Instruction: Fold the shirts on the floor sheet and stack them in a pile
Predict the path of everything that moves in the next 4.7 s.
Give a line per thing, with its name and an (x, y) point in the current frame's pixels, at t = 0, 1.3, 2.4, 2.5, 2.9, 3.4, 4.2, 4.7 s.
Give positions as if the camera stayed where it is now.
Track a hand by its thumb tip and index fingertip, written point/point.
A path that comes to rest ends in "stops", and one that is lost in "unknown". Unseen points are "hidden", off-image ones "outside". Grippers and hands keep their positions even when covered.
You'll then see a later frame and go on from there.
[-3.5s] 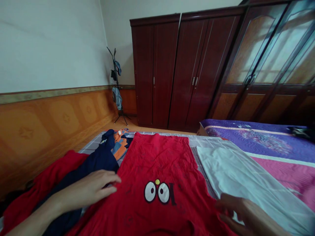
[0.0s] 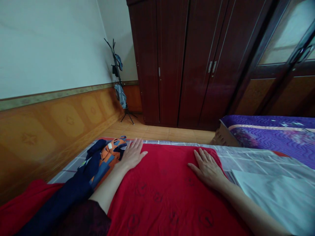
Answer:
red T-shirt with cartoon eyes: (170, 197) (176, 208) (170, 218) (170, 221) (171, 220) (169, 226) outside outside
left hand: (148, 152)/(145, 142) (161, 193)/(159, 171) (151, 223)/(148, 191) (149, 224)/(148, 192) (137, 213)/(131, 184) (141, 229)/(138, 190) outside outside
right hand: (187, 165)/(193, 152) (189, 164)/(194, 152) (171, 177)/(175, 160) (146, 201)/(150, 176) (193, 187)/(200, 170) (195, 220)/(201, 194) (150, 208)/(156, 182) outside/(168, 235)

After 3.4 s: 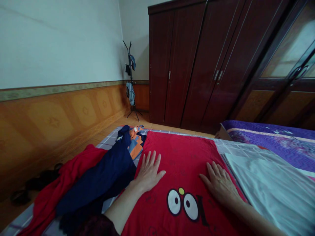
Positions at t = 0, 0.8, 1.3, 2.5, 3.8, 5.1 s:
red T-shirt with cartoon eyes: (181, 178) (182, 181) (181, 186) (181, 185) (183, 187) (184, 191)
left hand: (167, 174)/(162, 156) (178, 216)/(171, 182) (152, 224)/(153, 192) outside outside unknown
right hand: (198, 176)/(202, 164) (170, 166)/(172, 154) (185, 202)/(182, 179) outside outside outside

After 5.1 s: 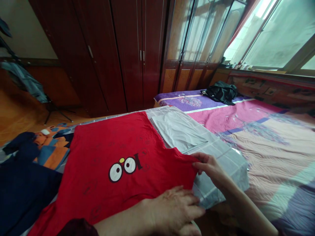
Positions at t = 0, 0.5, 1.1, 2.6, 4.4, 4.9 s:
red T-shirt with cartoon eyes: (117, 157) (117, 157) (117, 157) (117, 157) (122, 149) (122, 149)
left hand: (198, 228)/(202, 211) (159, 158)/(156, 153) (154, 161)/(157, 144) (151, 157)/(152, 149) (59, 212)/(72, 182) outside
right hand: (193, 164)/(188, 158) (159, 192)/(147, 185) (181, 197)/(173, 191) (177, 202)/(167, 196) unknown

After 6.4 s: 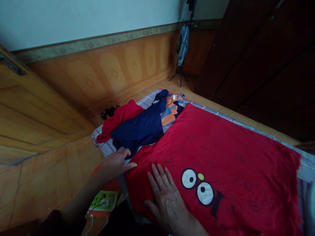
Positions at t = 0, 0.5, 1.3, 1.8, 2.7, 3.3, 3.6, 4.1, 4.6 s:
left hand: (134, 162)/(130, 158) (132, 166)/(128, 165) (128, 167)/(133, 158) (161, 201)/(174, 192) (165, 148)/(165, 149) (164, 149)/(163, 147) (165, 149)/(164, 146) (163, 146)/(163, 145) (168, 178)/(176, 159)
right hand: (146, 201)/(147, 174) (146, 201)/(147, 172) (149, 199)/(146, 173) (175, 167)/(171, 158) (172, 179)/(169, 162) (175, 175)/(171, 162) (174, 176)/(169, 167) (176, 182)/(169, 178) (161, 202)/(159, 190)

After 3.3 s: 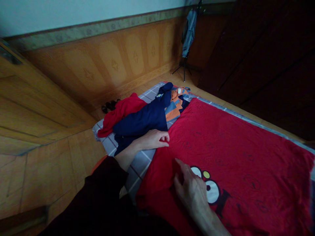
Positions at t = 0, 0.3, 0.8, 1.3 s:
red T-shirt with cartoon eyes: (218, 167) (216, 167) (219, 170) (222, 172)
left hand: (168, 146)/(168, 143) (169, 146)/(168, 143) (168, 143)/(168, 141) (173, 175)/(182, 156)
right hand: (180, 173)/(175, 159) (179, 174)/(173, 164) (181, 180)/(174, 175) (166, 199)/(163, 187)

